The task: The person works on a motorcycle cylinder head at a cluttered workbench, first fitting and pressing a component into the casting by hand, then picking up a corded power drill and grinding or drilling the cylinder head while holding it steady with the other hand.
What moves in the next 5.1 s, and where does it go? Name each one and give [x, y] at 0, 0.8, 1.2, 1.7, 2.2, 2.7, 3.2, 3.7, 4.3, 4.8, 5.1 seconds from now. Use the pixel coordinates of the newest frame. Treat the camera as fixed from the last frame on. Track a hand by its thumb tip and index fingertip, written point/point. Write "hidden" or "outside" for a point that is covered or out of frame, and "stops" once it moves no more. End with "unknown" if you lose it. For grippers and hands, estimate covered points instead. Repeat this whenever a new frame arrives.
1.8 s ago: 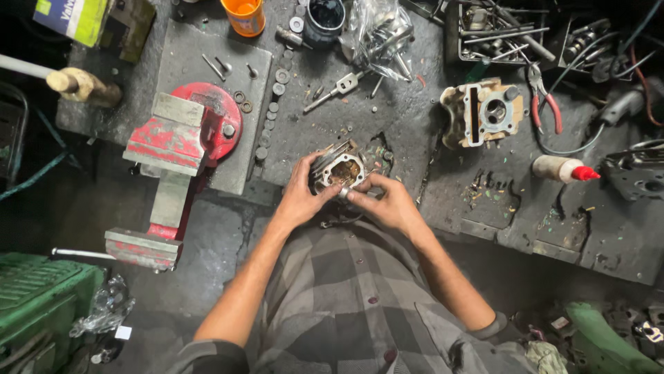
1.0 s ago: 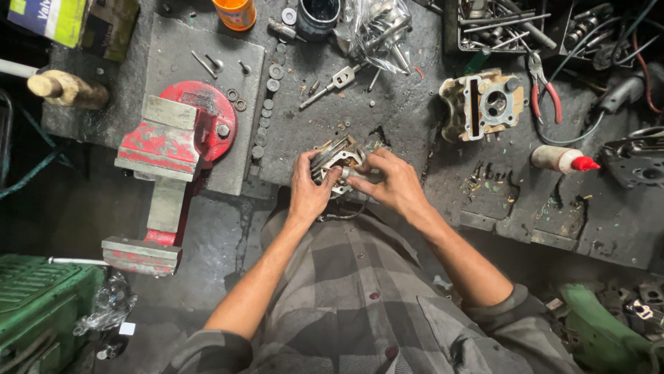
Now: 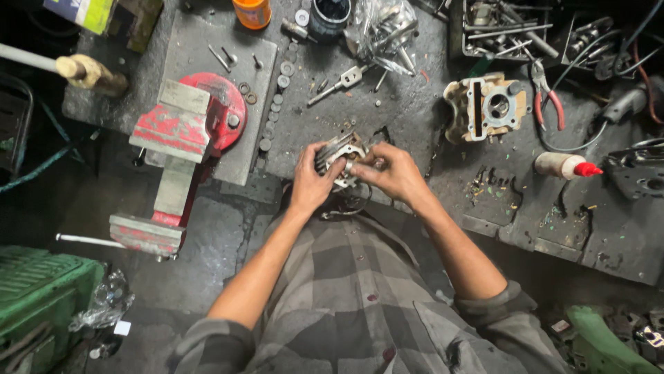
metal scraper with cylindrical handle: [358, 168] [367, 168] [362, 175] [361, 177] [356, 194] [354, 194] [356, 188] [364, 179] [358, 185] stops
left hand: [343, 162]/[326, 146] [347, 158]/[321, 143] [348, 167]/[326, 145] [349, 167]/[329, 143] [339, 180]/[318, 148] [337, 182]/[324, 148] [344, 180]/[329, 148] [351, 169]/[324, 159] [345, 177]/[324, 158] stops
right hand: [354, 173]/[368, 165] [361, 169]/[376, 165] [356, 179]/[370, 175] [357, 178]/[368, 173] [350, 197]/[359, 193] [348, 193]/[355, 183] [352, 190]/[357, 185] [358, 180]/[369, 177] [353, 188]/[363, 186] [352, 184]/[358, 180] [354, 184]/[360, 176]

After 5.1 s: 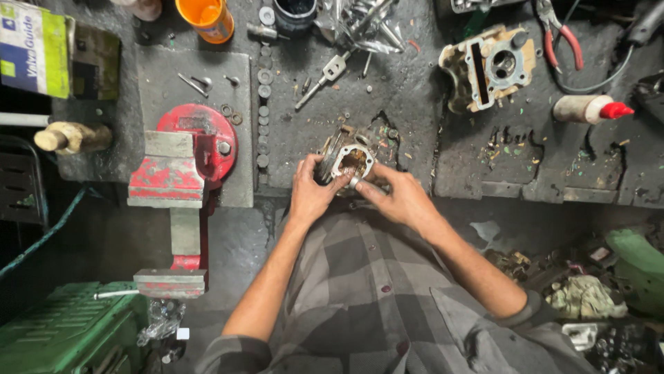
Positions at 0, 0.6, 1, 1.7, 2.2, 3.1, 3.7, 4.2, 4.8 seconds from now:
metal scraper with cylindrical handle: [365, 185] [365, 183] [370, 176] [367, 183] hidden hidden hidden [370, 175] [373, 173]
left hand: [350, 175]/[326, 162] [350, 173]/[326, 162] [350, 166]/[325, 160] [351, 176]/[323, 160] [348, 169]/[323, 156] [348, 166]/[328, 143] [350, 186]/[323, 146] stops
right hand: [360, 187]/[365, 174] [360, 187]/[368, 173] [361, 181]/[372, 169] [359, 188]/[369, 177] [361, 182]/[366, 160] [363, 185]/[367, 167] [367, 194]/[365, 168] [363, 185]/[371, 163] [361, 180]/[376, 163]

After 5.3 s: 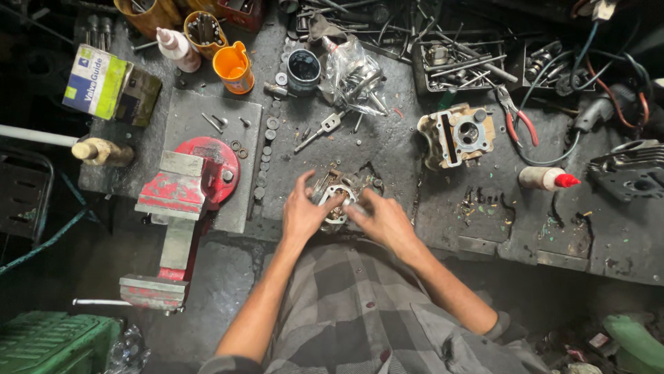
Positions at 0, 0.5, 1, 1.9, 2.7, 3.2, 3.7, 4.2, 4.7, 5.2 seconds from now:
grey finned cylinder head: [334, 202] [336, 203] [343, 203] [342, 203] [342, 200] [341, 200] [338, 202] [339, 203] [346, 196] [354, 200]
metal scraper with cylindrical handle: [357, 209] [366, 199] [379, 206] [370, 237] [375, 228] [371, 235] [371, 229] [370, 234] [377, 220] [383, 211]
left hand: [341, 198]/[310, 171] [350, 194]/[327, 169] [348, 235]/[318, 173] [353, 229]/[337, 187] [359, 218]/[343, 179] [359, 227]/[339, 184] [356, 221]/[333, 177] [356, 225]/[337, 185] [362, 212]/[340, 171] [369, 201]/[347, 158]
right hand: [346, 209]/[362, 202] [357, 202]/[371, 194] [374, 213]/[387, 204] [359, 242]/[370, 232] [365, 232]/[380, 227] [361, 238]/[374, 230] [361, 233]/[374, 228] [359, 236]/[374, 227] [366, 225]/[380, 220] [381, 221]/[391, 209]

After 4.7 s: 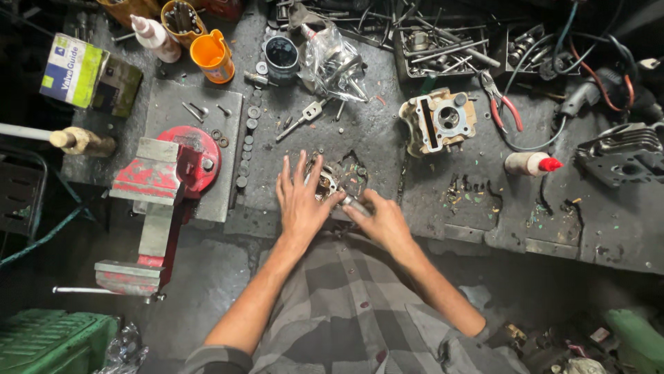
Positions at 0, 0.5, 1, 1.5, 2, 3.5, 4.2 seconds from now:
grey finned cylinder head: [326, 183] [334, 186] [314, 186] [326, 204] [308, 169] [320, 176] [318, 176]
metal scraper with cylindrical handle: [358, 207] [364, 198] [385, 207] [395, 205] [381, 186] [352, 195] [348, 178]
left hand: [342, 198]/[319, 158] [349, 187]/[325, 144] [321, 202]/[278, 174] [310, 202]/[301, 186] [299, 140]/[292, 133] [312, 163]/[317, 146] [317, 167]/[321, 151]
right hand: [346, 212]/[361, 207] [361, 208]/[373, 196] [387, 214]/[390, 205] [399, 209]/[397, 205] [385, 194]/[385, 193] [347, 200]/[352, 192] [339, 181]/[347, 176]

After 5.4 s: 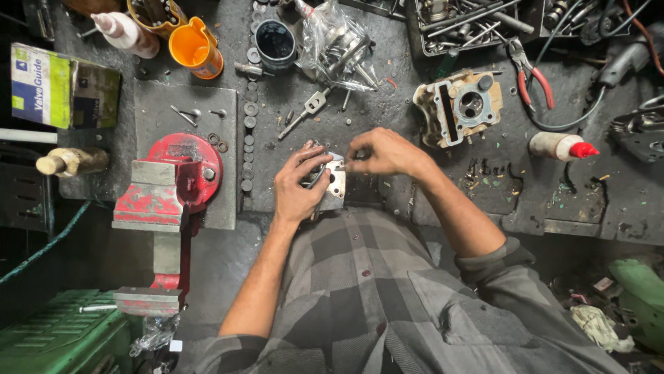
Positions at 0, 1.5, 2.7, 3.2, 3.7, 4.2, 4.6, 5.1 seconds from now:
metal scraper with cylindrical handle: [356, 158] [359, 195] [359, 167] [348, 165] [346, 171] [345, 161] stops
right hand: [351, 171]/[350, 161] [347, 203]/[355, 197] [348, 177]/[352, 164] [339, 179]/[345, 162] [337, 187]/[341, 178] [333, 169]/[337, 158] [333, 176]/[338, 165] [338, 181]/[339, 172]

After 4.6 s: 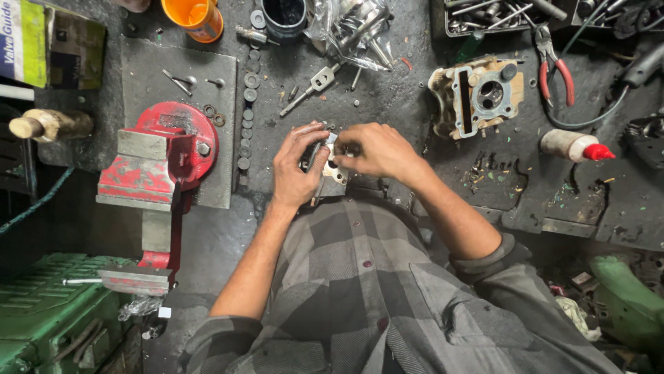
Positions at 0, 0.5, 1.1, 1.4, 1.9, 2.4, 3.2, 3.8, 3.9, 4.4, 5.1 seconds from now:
grey finned cylinder head: [327, 166] [325, 167] [330, 165] [328, 166] [326, 162] [331, 166] [338, 205] [331, 175] [328, 168] [339, 163] [379, 164]
metal scraper with cylindrical handle: [350, 150] [352, 148] [367, 151] [366, 171] [405, 188] [427, 225] [418, 207] [389, 190] [380, 190] [382, 181] [410, 144]
left hand: [327, 149]/[325, 134] [327, 150]/[324, 134] [327, 150]/[326, 135] [327, 150]/[325, 134] [329, 157]/[298, 129] [350, 190]/[318, 150] [295, 203]/[320, 184] [273, 168]/[309, 176] [268, 166]/[306, 171] [326, 196]/[297, 141] [382, 192]/[363, 131]
right hand: [337, 162]/[343, 149] [342, 167]/[343, 157] [355, 158]/[361, 147] [350, 187]/[353, 173] [422, 155]/[407, 155] [465, 204]/[424, 200] [423, 178]/[411, 175] [370, 196]/[371, 171] [368, 200]/[366, 179] [366, 184]/[367, 182] [412, 159]/[427, 130]

